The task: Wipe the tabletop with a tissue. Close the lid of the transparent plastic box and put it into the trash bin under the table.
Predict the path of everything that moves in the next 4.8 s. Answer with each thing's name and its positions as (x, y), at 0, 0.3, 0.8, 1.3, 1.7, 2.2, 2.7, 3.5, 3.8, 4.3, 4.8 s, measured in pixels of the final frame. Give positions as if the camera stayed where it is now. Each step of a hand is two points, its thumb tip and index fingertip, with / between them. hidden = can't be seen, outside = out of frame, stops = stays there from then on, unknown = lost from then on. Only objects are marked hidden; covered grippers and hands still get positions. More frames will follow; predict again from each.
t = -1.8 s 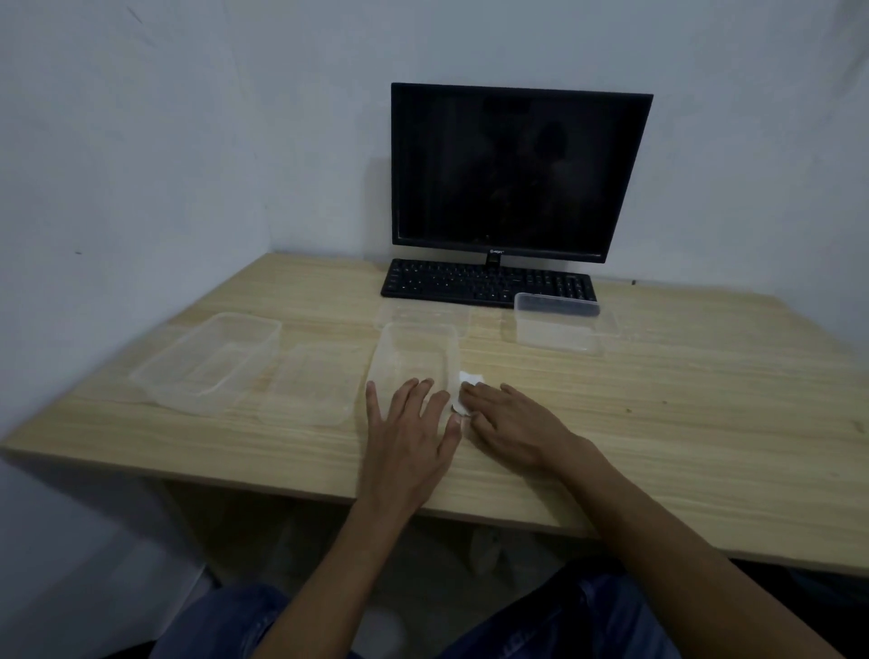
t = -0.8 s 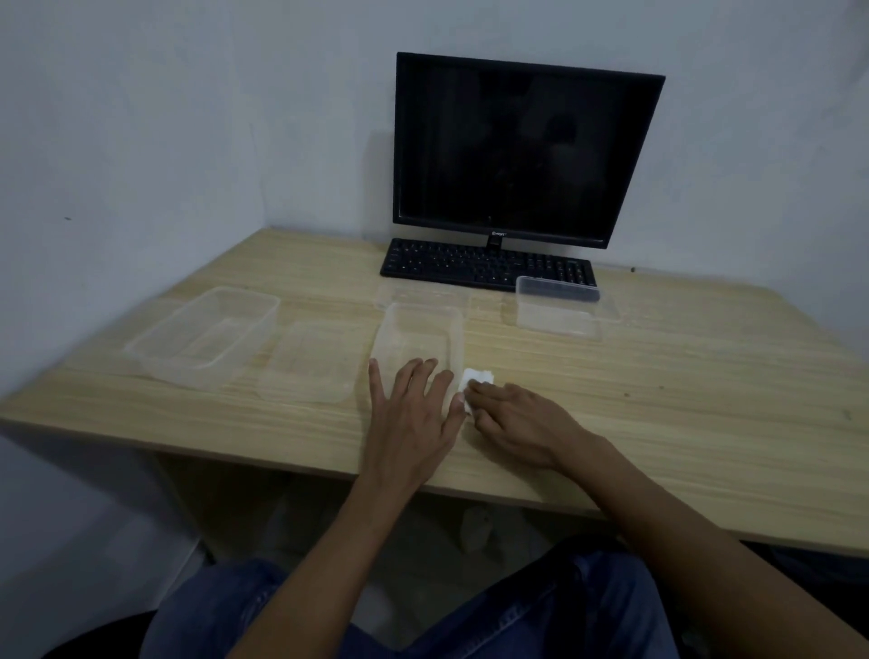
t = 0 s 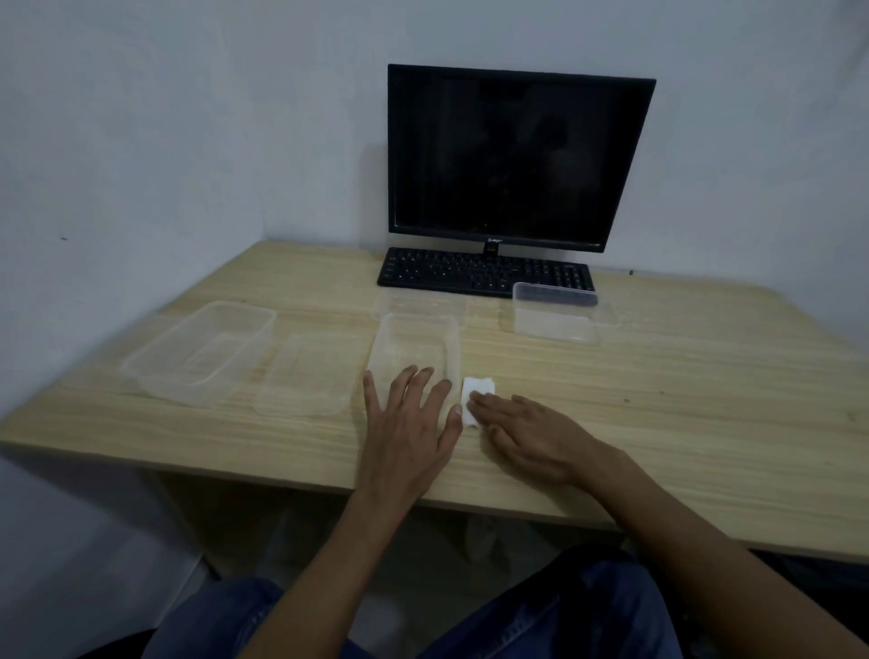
transparent plastic box: (415, 359) (415, 359) (420, 359) (456, 347) (460, 360) (456, 365) (453, 368) (458, 363) (473, 353) (464, 354) (460, 358)
transparent plastic lid: (308, 372) (308, 372) (308, 372) (308, 372) (308, 372) (308, 372) (311, 370) (336, 356) (334, 299) (438, 356) (457, 361)
left hand: (453, 407)/(443, 388) (453, 409)/(441, 389) (437, 415)/(439, 406) (467, 429)/(478, 408) (368, 389)/(366, 380) (354, 406)/(344, 404) (350, 402)/(337, 397) (319, 381)/(316, 376) (277, 336)/(286, 330) (375, 378)/(389, 376) (401, 374)/(393, 352)
right hand: (487, 424)/(470, 396) (486, 415)/(470, 391) (484, 396)/(475, 374) (495, 374)/(504, 343) (505, 379)/(507, 349) (503, 384)/(501, 352) (501, 384)/(499, 352) (503, 380)/(500, 357) (500, 382)/(520, 353) (497, 380)/(508, 350) (503, 384)/(494, 359)

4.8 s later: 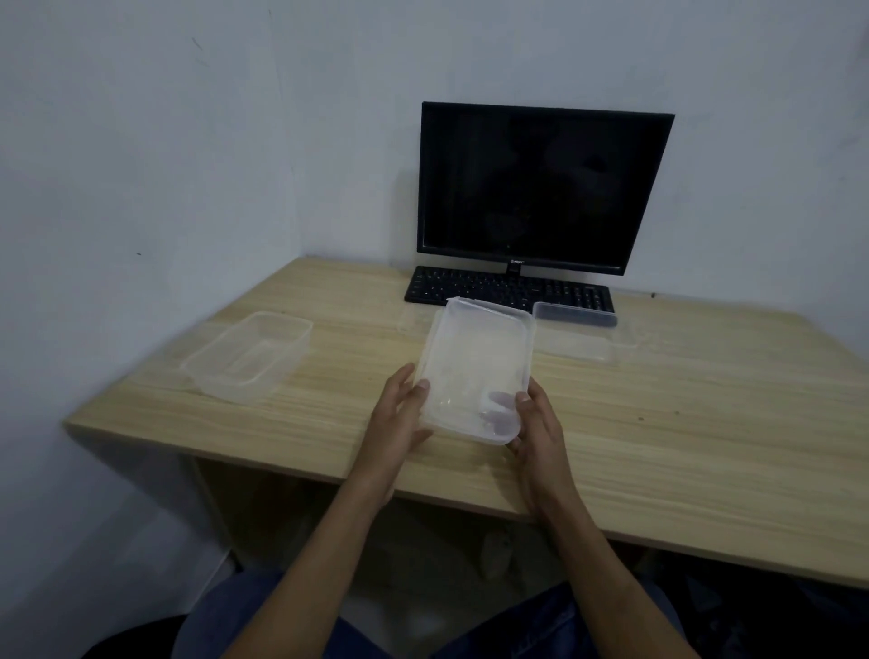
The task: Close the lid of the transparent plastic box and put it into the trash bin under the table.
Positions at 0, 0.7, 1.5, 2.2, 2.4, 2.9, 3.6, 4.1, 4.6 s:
transparent plastic box: (479, 370) (468, 371) (480, 362) (637, 341) (782, 386) outside outside outside outside
transparent plastic lid: (475, 371) (468, 371) (482, 360) (657, 341) (822, 386) outside outside outside outside
left hand: (425, 382)/(418, 361) (418, 377)/(425, 356) (459, 409)/(438, 353) (625, 421)/(585, 342) (772, 480)/(709, 377) outside outside outside outside
right hand: (518, 395)/(511, 372) (519, 388)/(495, 375) (517, 402)/(495, 381) (661, 418)/(655, 372) (774, 475)/(809, 410) outside outside outside outside

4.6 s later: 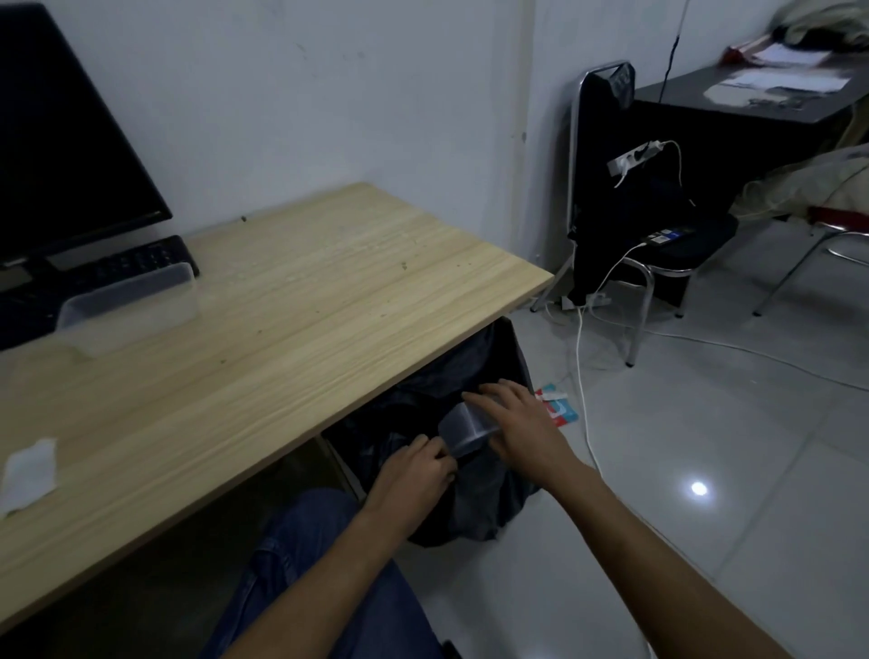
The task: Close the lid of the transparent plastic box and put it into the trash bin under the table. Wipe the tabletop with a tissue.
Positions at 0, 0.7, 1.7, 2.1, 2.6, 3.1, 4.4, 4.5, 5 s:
white tissue: (29, 476) (29, 476) (29, 476) (38, 472) outside outside outside outside outside
left hand: (447, 490)/(445, 486) (463, 462)/(461, 459) (49, 488)/(56, 449) (26, 519)/(20, 475) outside outside outside outside outside
right hand: (491, 436)/(467, 392) (459, 407)/(443, 378) (100, 459)/(66, 447) (23, 502)/outside outside outside outside outside outside

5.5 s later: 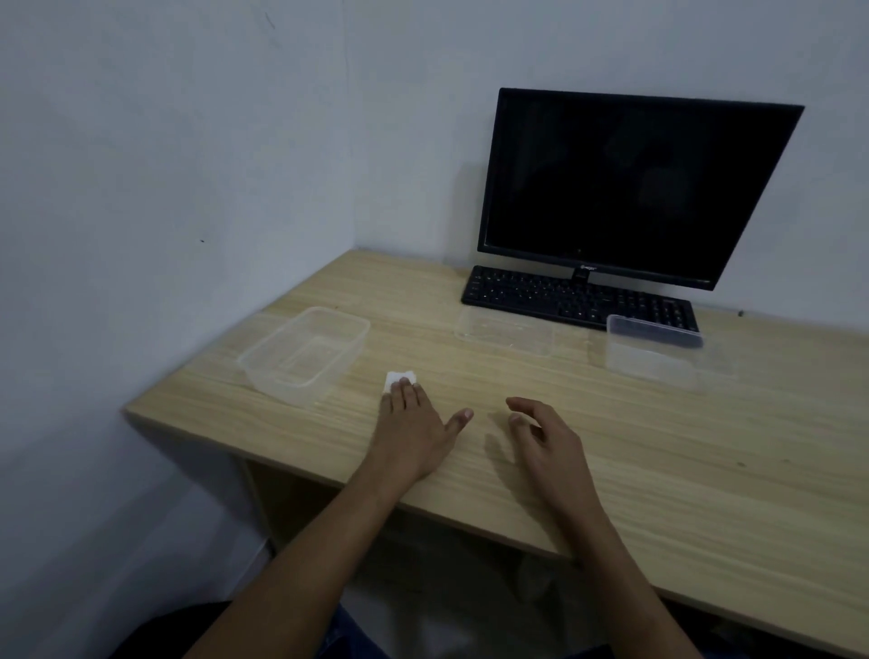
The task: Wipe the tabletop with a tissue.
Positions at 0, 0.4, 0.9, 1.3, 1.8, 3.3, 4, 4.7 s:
white tissue: (399, 386) (385, 403) (377, 392) (378, 388) (372, 389) (361, 380) (381, 386) (393, 353)
left hand: (464, 410)/(412, 378) (437, 440)/(397, 399) (419, 414)/(387, 387) (433, 403)/(378, 386) (411, 395)/(380, 386) (391, 397)/(365, 381) (408, 409)/(385, 383) (414, 368)/(390, 354)
right hand: (513, 416)/(505, 397) (515, 417)/(505, 397) (517, 418)/(507, 399) (519, 418)/(508, 399) (521, 418)/(509, 400) (457, 474)/(452, 422) (465, 465)/(458, 423) (470, 455)/(463, 415)

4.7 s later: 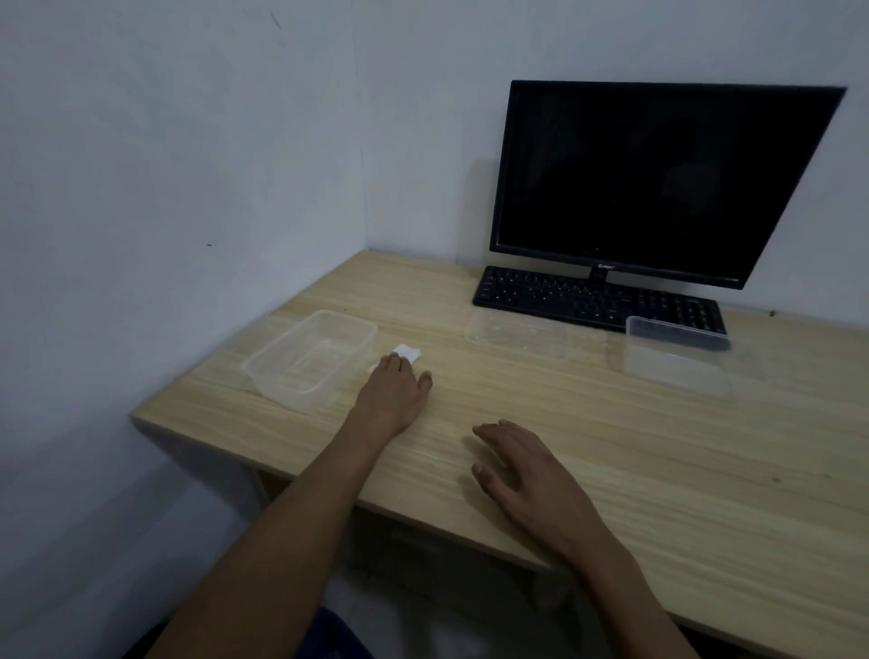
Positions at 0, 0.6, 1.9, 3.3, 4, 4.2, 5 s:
white tissue: (401, 357) (386, 356) (410, 356) (364, 384) (401, 397) (411, 405) (457, 434)
left hand: (421, 373)/(398, 358) (417, 367)/(385, 355) (428, 377)/(407, 357) (371, 423)/(379, 384) (415, 415)/(404, 385) (425, 429)/(417, 392) (397, 421)/(399, 390)
right hand: (477, 468)/(471, 424) (479, 462)/(474, 421) (508, 445)/(500, 418) (467, 479)/(464, 436) (466, 479)/(466, 436) (468, 477)/(469, 432) (444, 472)/(458, 418)

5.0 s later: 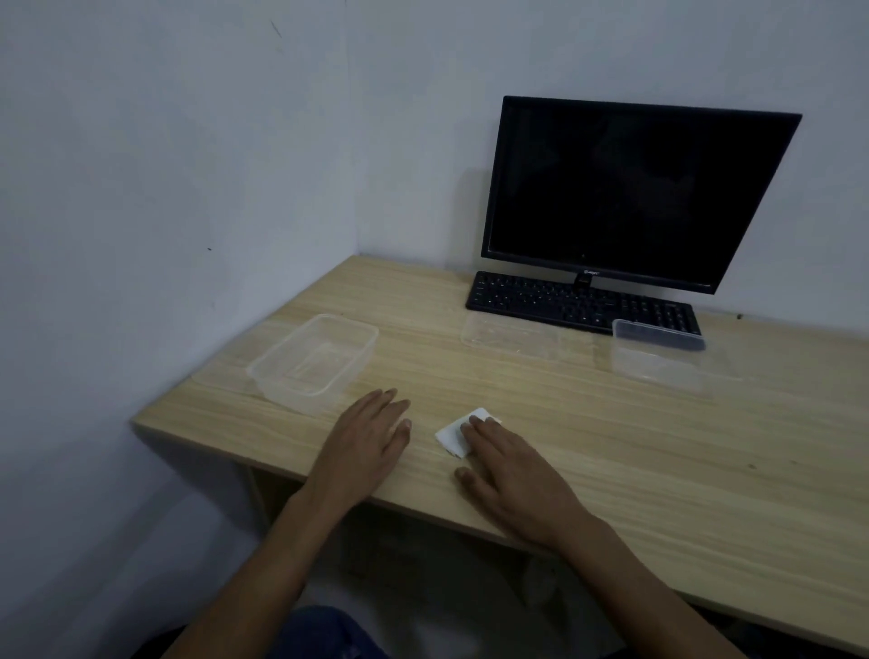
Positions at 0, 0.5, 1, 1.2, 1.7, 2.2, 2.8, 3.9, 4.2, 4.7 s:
white tissue: (466, 432) (516, 431) (440, 420) (454, 434) (448, 400) (441, 424) (412, 378) (375, 370) (362, 384) (354, 391)
left hand: (406, 421)/(405, 392) (410, 436)/(411, 404) (410, 429)/(408, 400) (409, 428)/(407, 402) (411, 428)/(406, 401) (381, 412)/(384, 388) (335, 404)/(336, 372) (333, 406)/(335, 381) (332, 405)/(335, 380) (328, 400)/(333, 378)
right hand: (456, 468)/(464, 417) (487, 466)/(505, 420) (411, 463)/(428, 411) (437, 482)/(445, 423) (431, 436)/(440, 392) (438, 459)/(434, 411) (400, 404)/(412, 367) (374, 391)/(374, 362) (358, 410)/(359, 375) (346, 419)/(353, 380)

